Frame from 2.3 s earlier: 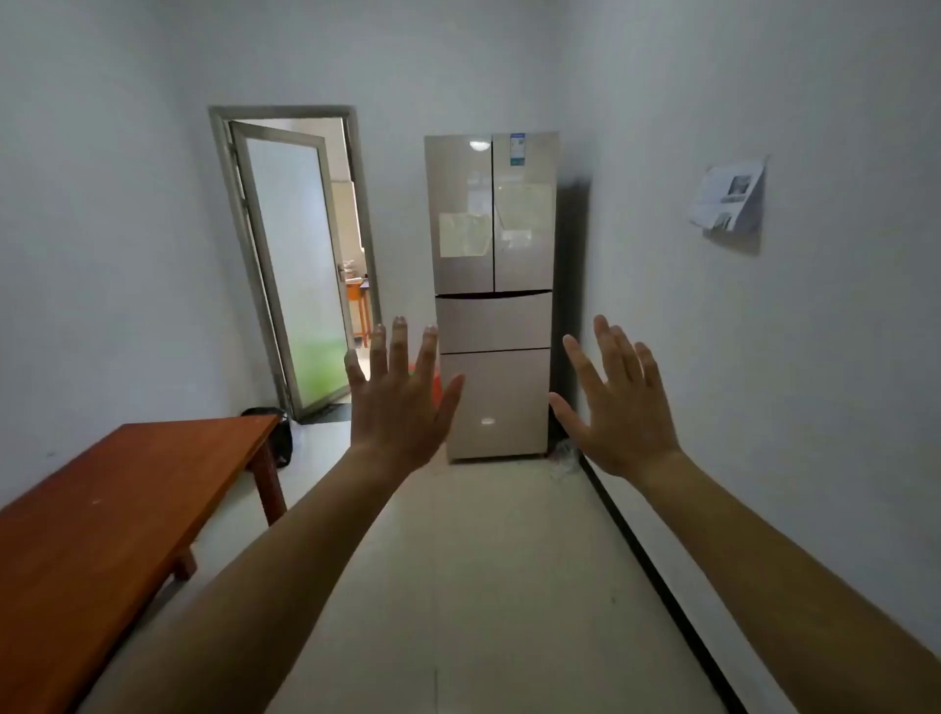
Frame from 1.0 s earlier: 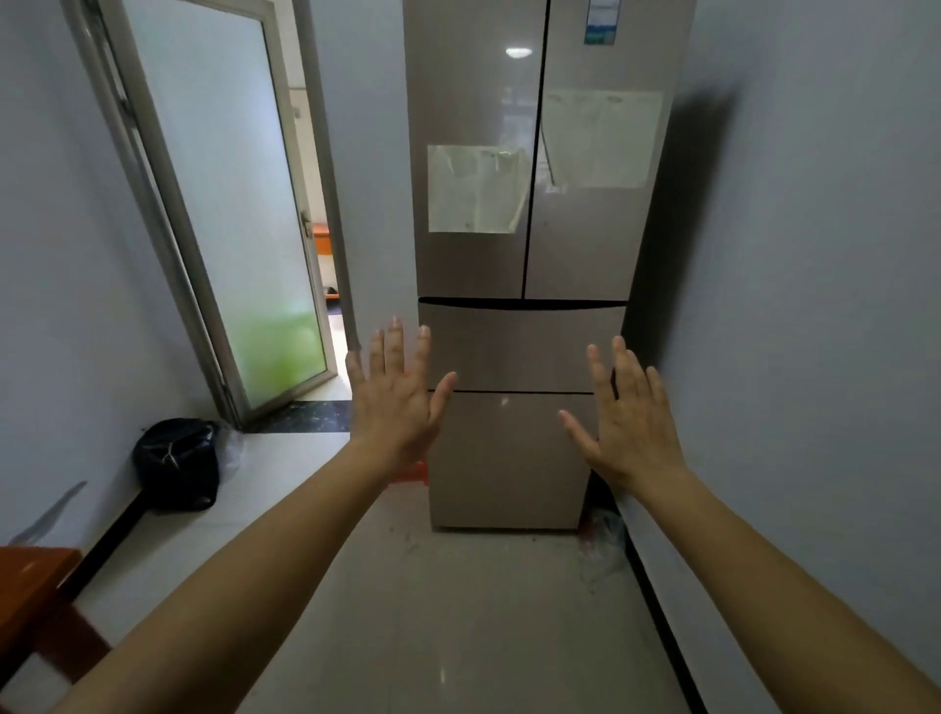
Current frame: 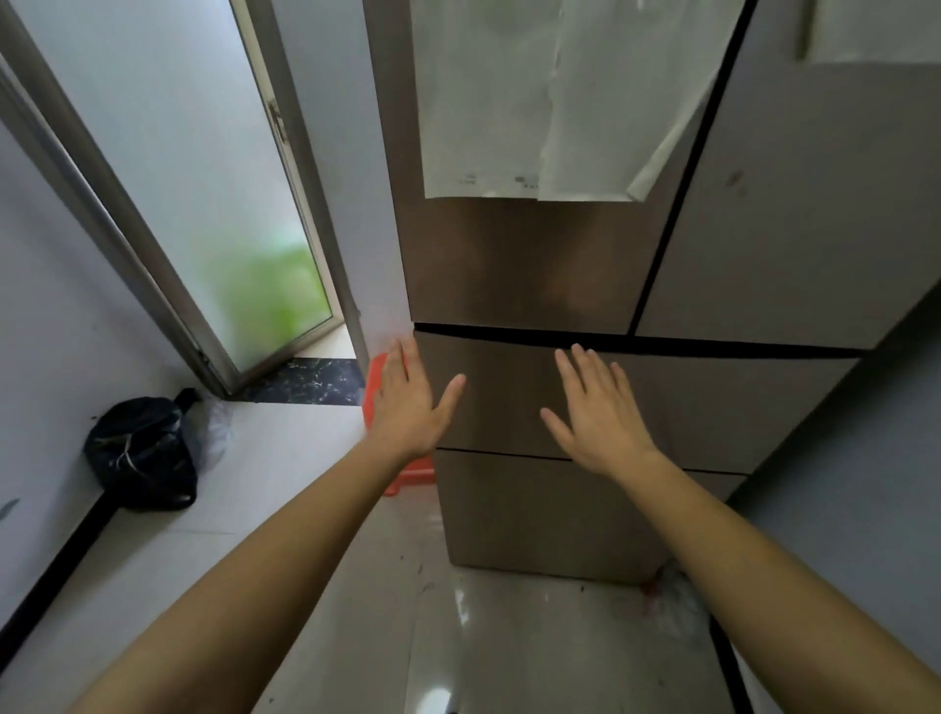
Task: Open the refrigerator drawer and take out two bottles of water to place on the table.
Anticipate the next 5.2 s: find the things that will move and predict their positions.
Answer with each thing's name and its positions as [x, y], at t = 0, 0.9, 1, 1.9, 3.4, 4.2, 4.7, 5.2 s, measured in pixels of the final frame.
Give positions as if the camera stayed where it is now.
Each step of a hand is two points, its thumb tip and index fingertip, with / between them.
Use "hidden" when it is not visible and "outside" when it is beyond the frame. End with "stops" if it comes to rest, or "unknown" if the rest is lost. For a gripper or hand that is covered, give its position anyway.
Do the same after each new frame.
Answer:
middle refrigerator door: [617, 405] [620, 417] [627, 432] [845, 644] [866, 511] stops
left hand: [459, 373]/[408, 335] [437, 365]/[420, 363] [440, 387]/[420, 378] outside [551, 400]/[529, 391] [529, 344]/[539, 349] [522, 368]/[533, 368] [522, 362]/[529, 362]
right hand: [544, 404]/[565, 348] [528, 418]/[551, 371] [535, 436]/[559, 383] outside [643, 407]/[649, 401] [633, 369]/[632, 362] [643, 355]/[638, 353] [639, 378]/[638, 371]

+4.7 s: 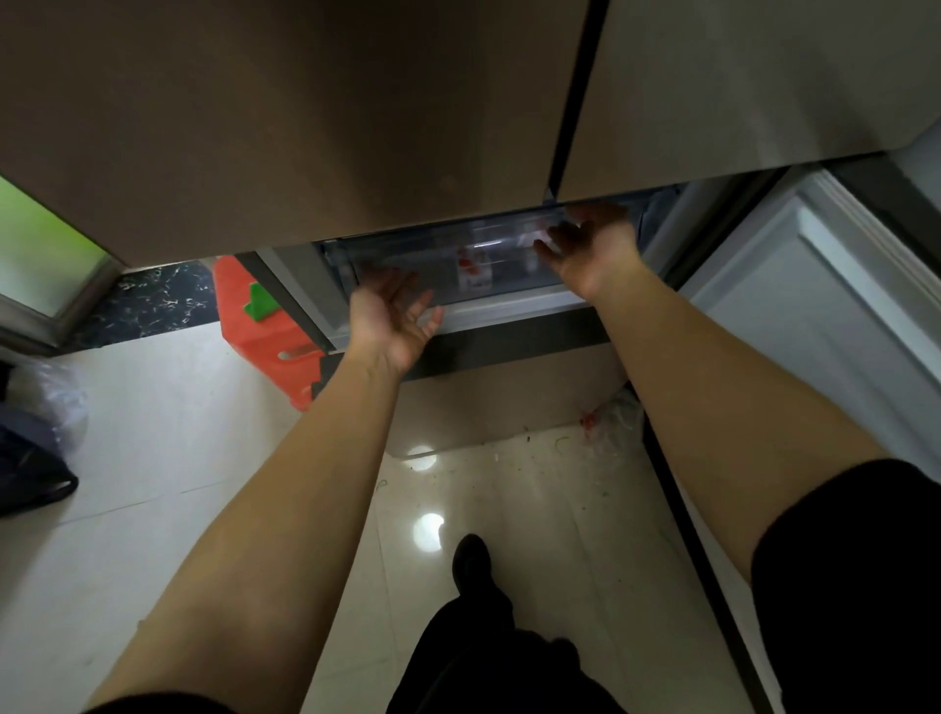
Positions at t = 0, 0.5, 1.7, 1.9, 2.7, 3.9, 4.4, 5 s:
clear plastic refrigerator drawer: [497, 253] [499, 271] [528, 340] [513, 351] stops
white-capped water bottle: hidden hidden [460, 382] [460, 382] [450, 356] outside hidden hidden
white-capped water bottle: hidden hidden [591, 330] [591, 330] [570, 316] [539, 686] hidden hidden
left hand: [396, 275]/[413, 269] [392, 269]/[401, 270] [424, 415]/[404, 479] [439, 374]/[419, 377] [487, 384]/[463, 338] outside unknown
right hand: [567, 215]/[560, 214] [566, 254]/[564, 245] [612, 384]/[639, 426] [596, 337]/[604, 323] [517, 343]/[540, 294] outside/[529, 553] unknown

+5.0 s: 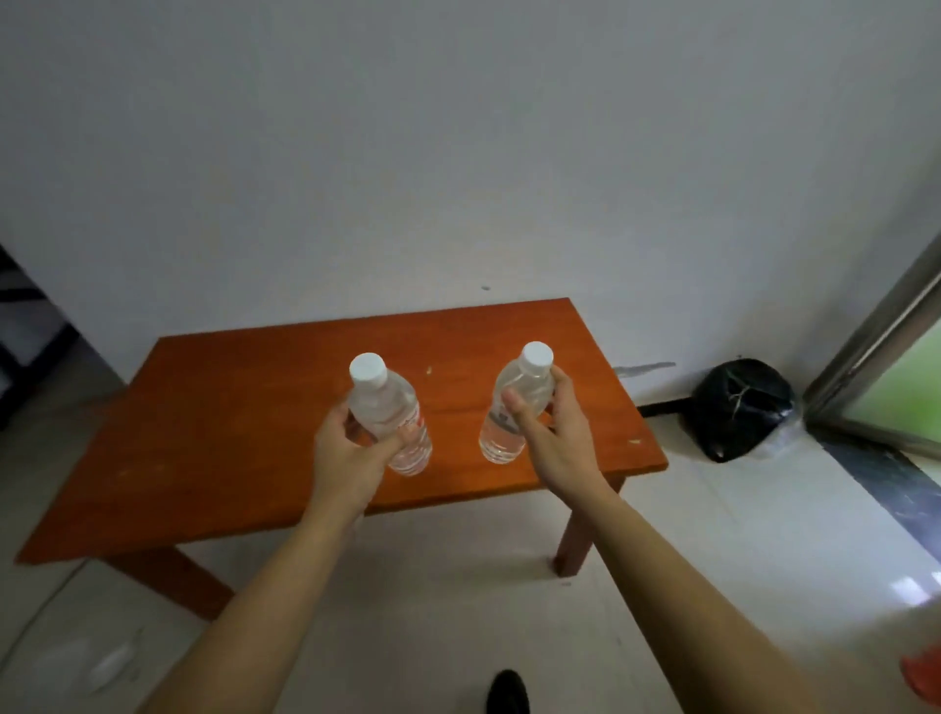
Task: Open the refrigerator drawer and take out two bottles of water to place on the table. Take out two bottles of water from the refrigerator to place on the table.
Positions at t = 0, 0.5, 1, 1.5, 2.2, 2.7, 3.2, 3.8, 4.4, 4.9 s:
white-capped water bottle: [391, 417] [270, 299] [245, 308] [247, 303] [254, 302] [247, 296] stops
white-capped water bottle: [516, 405] [367, 276] [302, 281] [268, 282] [260, 277] hidden hidden hidden hidden hidden
left hand: [418, 425]/[378, 385] [289, 297]/[257, 274] [251, 307]/[235, 287] [247, 297]/[239, 283] [253, 296]/[243, 283] [258, 211]/[259, 194] [574, 285]/[580, 222] outside unknown
right hand: [506, 390]/[532, 359] [355, 266]/[371, 249] [296, 281]/[313, 269] [259, 283]/[275, 274] [254, 280]/[275, 268] [322, 219]/[346, 197] [670, 338]/[754, 299] outside unknown

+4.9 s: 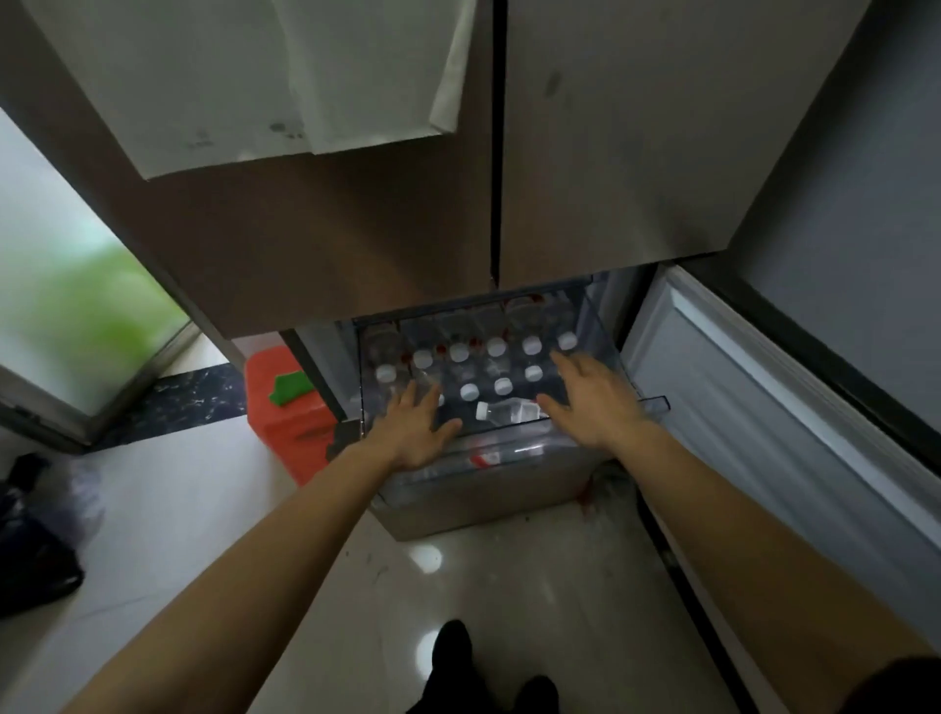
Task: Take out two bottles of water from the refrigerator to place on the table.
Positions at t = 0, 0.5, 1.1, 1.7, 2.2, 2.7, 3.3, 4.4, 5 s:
white-capped water bottle: [473, 459] [474, 443] [464, 445] [451, 384] [296, 444] outside hidden hidden hidden
white-capped water bottle: [529, 414] [529, 420] [529, 416] [549, 381] [420, 387] outside hidden hidden hidden
left hand: [459, 420]/[437, 380] [486, 454]/[480, 434] [466, 453]/[462, 437] [461, 406]/[446, 370] [329, 452]/[267, 401] outside unknown
right hand: [540, 395]/[557, 350] [532, 424]/[533, 391] [517, 429]/[527, 406] [542, 401]/[553, 362] [400, 432]/[418, 362] outside unknown

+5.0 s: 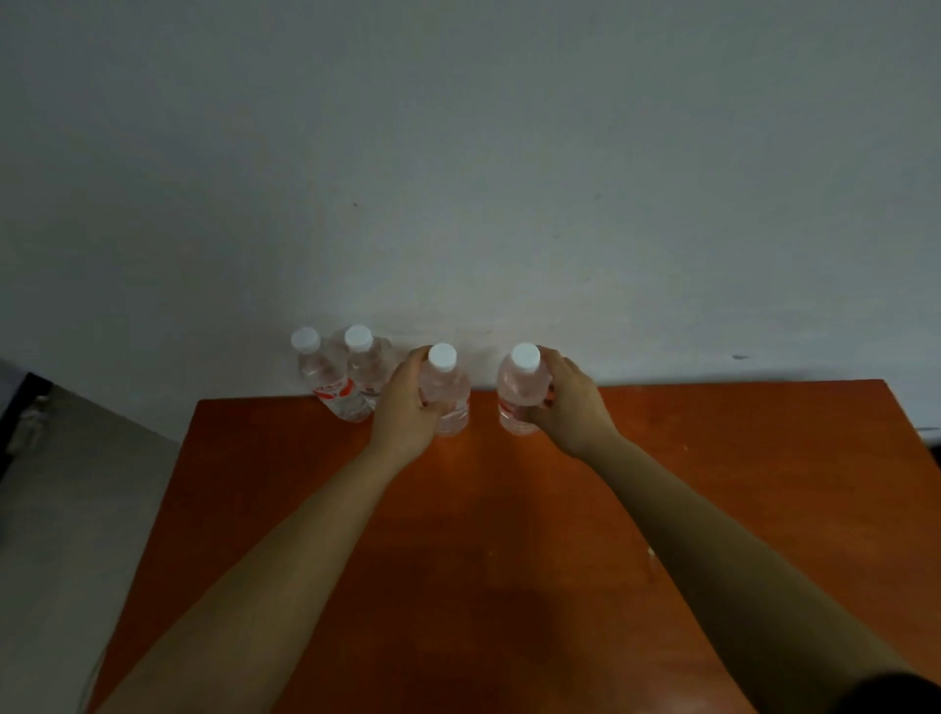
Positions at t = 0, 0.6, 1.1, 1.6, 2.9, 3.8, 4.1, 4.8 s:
white-capped water bottle: [445, 390] [437, 370] [425, 371] [432, 391] stops
white-capped water bottle: [522, 389] [481, 367] [469, 370] [473, 382] stops
left hand: [446, 404]/[439, 351] [430, 377]/[419, 327] [424, 374]/[407, 330] [452, 319]/[425, 270] unknown
right hand: [510, 409]/[530, 351] [480, 384]/[484, 329] [478, 391]/[479, 318] [604, 326]/[631, 265] unknown

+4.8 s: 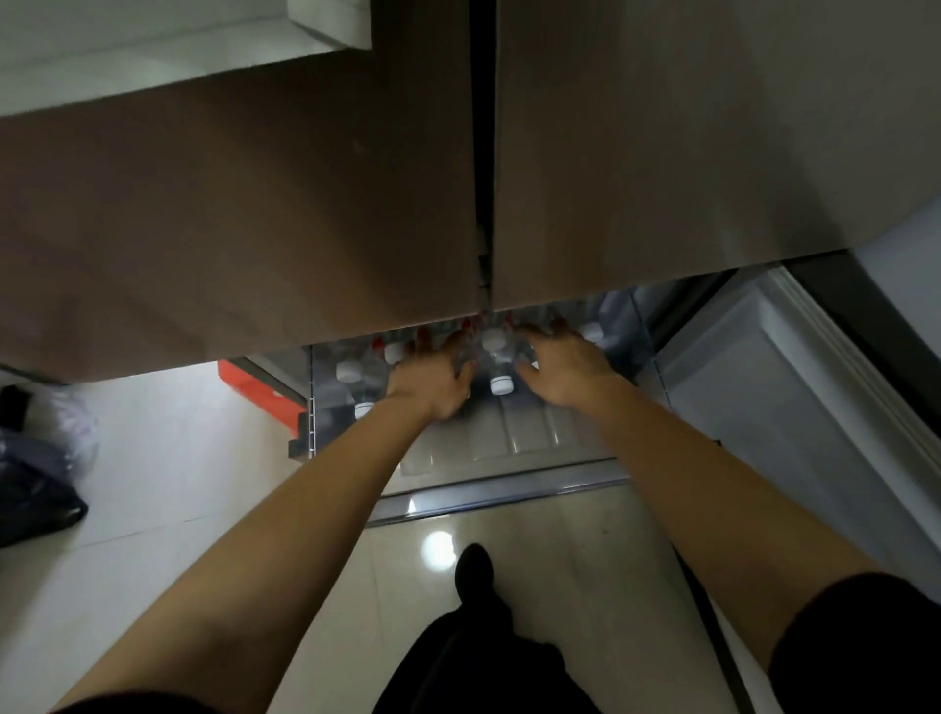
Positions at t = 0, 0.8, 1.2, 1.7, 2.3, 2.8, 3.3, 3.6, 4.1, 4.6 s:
white-capped water bottle: [444, 342] [451, 404] [461, 453] [448, 407] [379, 476] hidden hidden hidden hidden hidden
white-capped water bottle: [538, 333] [574, 389] [554, 457] [528, 424] [529, 427] outside hidden hidden hidden hidden
left hand: [470, 364]/[466, 330] [448, 411]/[433, 404] [467, 444]/[453, 419] [469, 426]/[433, 340] [398, 459]/[342, 419] unknown
right hand: [518, 360]/[511, 323] [561, 392]/[572, 378] [533, 434]/[543, 413] [512, 451]/[527, 386] [512, 457]/[518, 361] outside unknown

